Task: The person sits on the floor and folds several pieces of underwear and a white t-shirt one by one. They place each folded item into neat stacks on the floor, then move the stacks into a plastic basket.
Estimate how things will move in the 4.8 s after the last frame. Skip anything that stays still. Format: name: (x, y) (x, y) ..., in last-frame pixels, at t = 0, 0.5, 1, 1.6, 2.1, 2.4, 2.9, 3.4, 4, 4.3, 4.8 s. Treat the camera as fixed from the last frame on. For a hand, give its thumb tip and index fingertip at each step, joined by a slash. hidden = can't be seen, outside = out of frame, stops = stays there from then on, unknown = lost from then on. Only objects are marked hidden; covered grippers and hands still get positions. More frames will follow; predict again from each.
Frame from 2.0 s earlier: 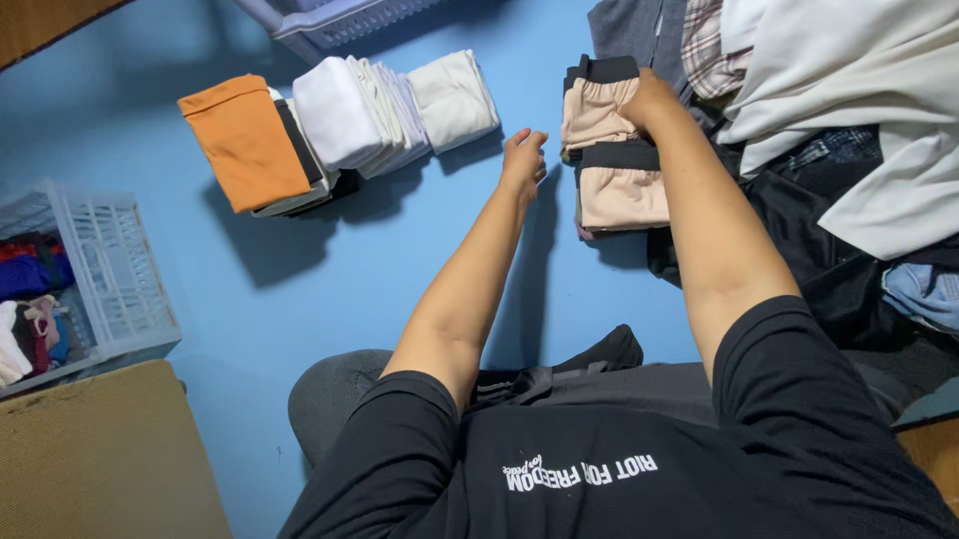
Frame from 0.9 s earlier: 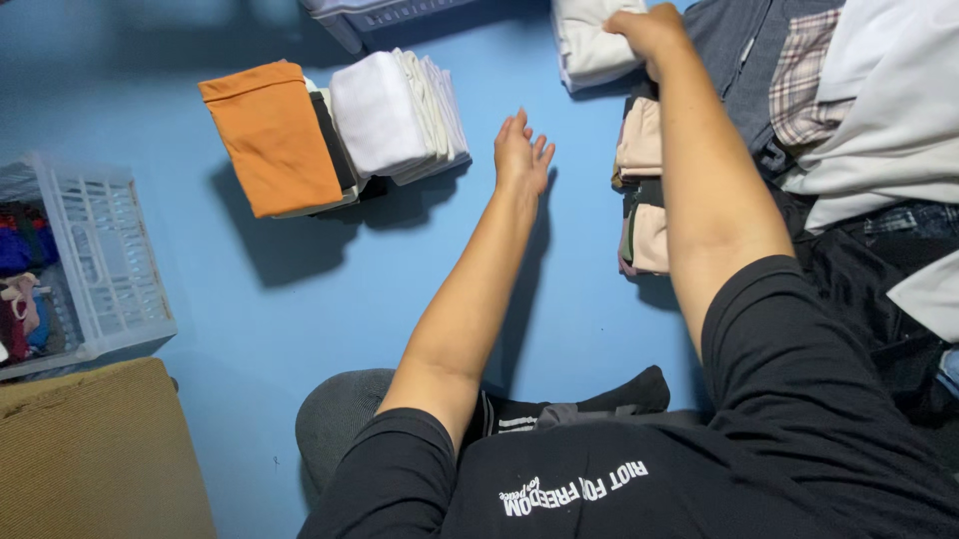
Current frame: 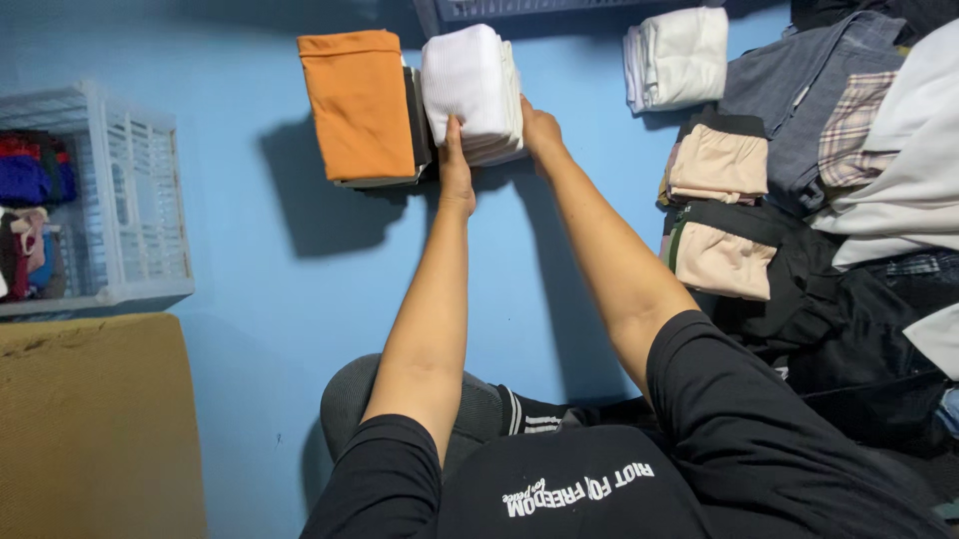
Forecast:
tall stack of folded white clothes: (470, 90) (587, 51) (571, 61) (575, 50) stops
orange-topped stack of folded clothes: (361, 108) (361, 108) (361, 108) (361, 108) (388, 103) (432, 102) (499, 91) (532, 16) stops
light blue plastic basket with underwear: (75, 202) (75, 202) (75, 202) (75, 202) (75, 202) (75, 202) (75, 202) (75, 202) (12, 281) (37, 273) (114, 264)
left hand: (450, 122)/(456, 117) (570, 76)/(564, 79) (567, 85)/(508, 74) (321, 96)/(306, 94) (354, 110)/(360, 110) (419, 87)/(418, 91) (453, 100)/(442, 96) (240, 223)/(238, 241) (182, 267)/(200, 278) (188, 264)/(199, 278) (217, 273)/(196, 289)
right hand: (524, 92)/(522, 119) (638, 83)/(613, 82) (603, 138)/(589, 144) (464, 140)/(458, 163) (445, 129)/(448, 153) (501, 119)/(488, 126) (550, 127)/(538, 124) (336, 183)/(326, 168) (200, 254)/(184, 239) (229, 242)/(214, 232) (328, 279)/(311, 260)

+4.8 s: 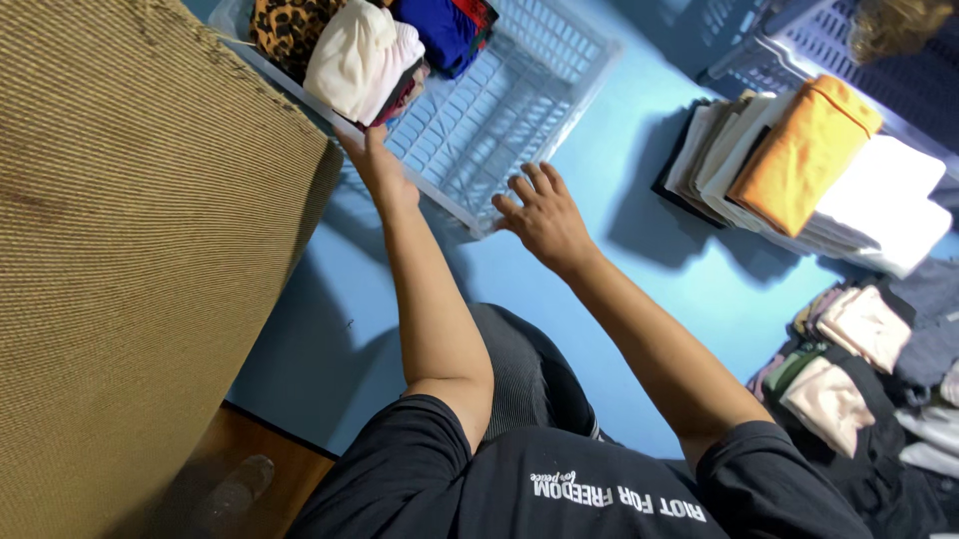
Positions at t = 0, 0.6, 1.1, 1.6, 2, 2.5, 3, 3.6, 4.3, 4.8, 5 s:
light blue plastic basket with underwear: (437, 82) (524, 269) (488, 200) (491, 179) (495, 170) (532, 162) (571, 167) stops
left hand: (382, 127)/(336, 117) (424, 204)/(386, 169) (427, 204)/(391, 168) (441, 210)/(403, 177) (458, 202)/(416, 173) (483, 215)/(443, 189) (557, 262)/(535, 250) (542, 529)/(500, 494) (381, 405)/(362, 411) (481, 312)/(455, 299) (578, 231)/(538, 181)
right hand: (496, 226)/(497, 199) (526, 334)/(525, 315) (523, 380)/(522, 362) (543, 386)/(536, 379) (577, 346)/(579, 339) (649, 279)/(642, 250) (672, 292)/(681, 257) (682, 354)/(718, 351) (669, 407)/(707, 383) (626, 335)/(638, 319) (687, 229)/(685, 220)

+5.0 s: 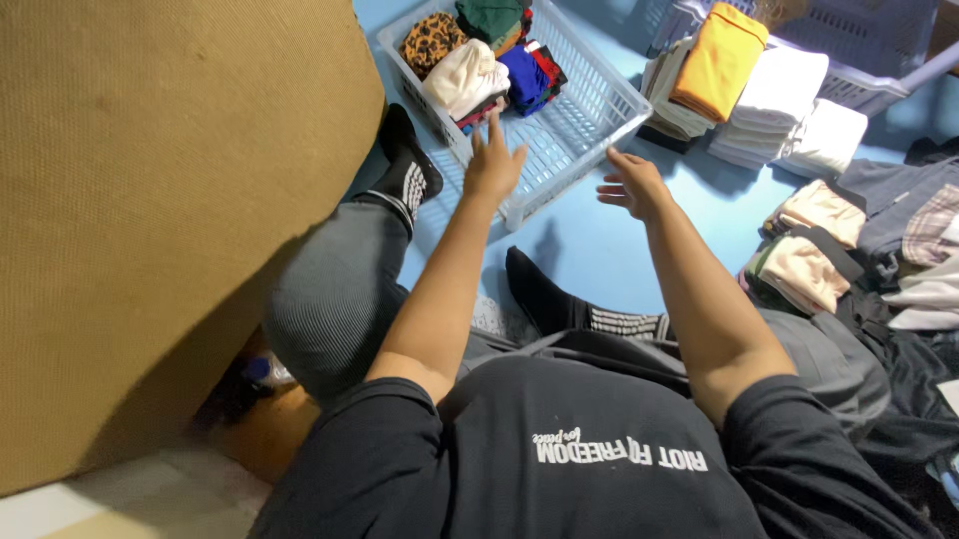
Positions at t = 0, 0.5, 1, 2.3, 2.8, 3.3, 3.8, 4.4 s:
orange-topped stack of folded clothes: (713, 66) (713, 66) (713, 66) (713, 66) (713, 66) (713, 66) (652, 94) (642, 104)
light blue plastic basket with underwear: (512, 99) (527, 117) (549, 156) (522, 156) (521, 166) stops
left hand: (525, 150)/(489, 113) (503, 172)/(461, 158) (518, 208)/(483, 183) (510, 252)/(484, 238) (666, 222)/(723, 222) (630, 200)/(662, 215) (587, 171)/(589, 160) (599, 152)/(603, 124)
right hand: (612, 154)/(613, 159) (562, 195)/(591, 180) (584, 226)/(601, 212) (592, 254)/(598, 236) (584, 263)/(641, 232) (626, 201)/(659, 177) (640, 139)/(651, 148) (622, 147)/(642, 154)

